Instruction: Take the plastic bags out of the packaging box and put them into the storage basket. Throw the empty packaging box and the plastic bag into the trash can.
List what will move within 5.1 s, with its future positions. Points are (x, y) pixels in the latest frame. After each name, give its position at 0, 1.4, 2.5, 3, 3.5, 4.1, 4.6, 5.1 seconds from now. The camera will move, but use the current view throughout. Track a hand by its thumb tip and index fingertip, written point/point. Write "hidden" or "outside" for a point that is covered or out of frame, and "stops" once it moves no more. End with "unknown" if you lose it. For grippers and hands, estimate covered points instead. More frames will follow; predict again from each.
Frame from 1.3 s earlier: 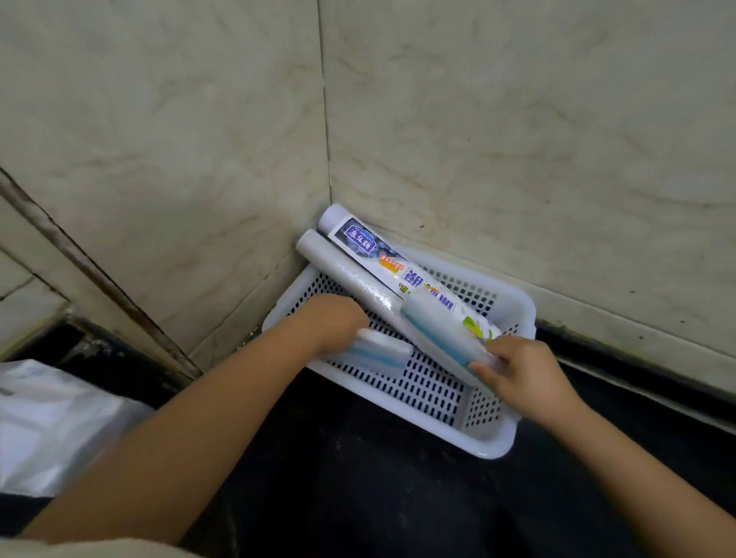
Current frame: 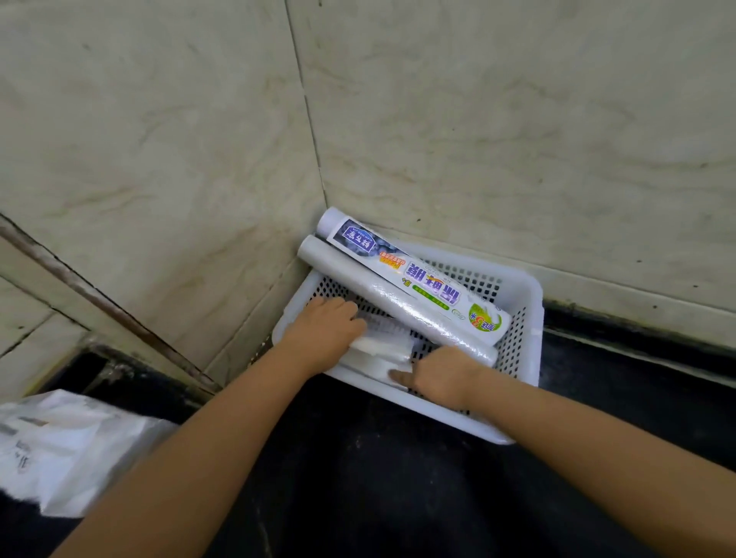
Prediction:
white and blue pack of plastic bags: (375, 338) (430, 454) hidden hidden hidden hidden hidden hidden
white and blue pack of plastic bags: (375, 361) (420, 473) hidden hidden hidden hidden hidden hidden
left hand: (341, 333)/(350, 322) outside unknown
right hand: (407, 377)/(391, 367) outside unknown

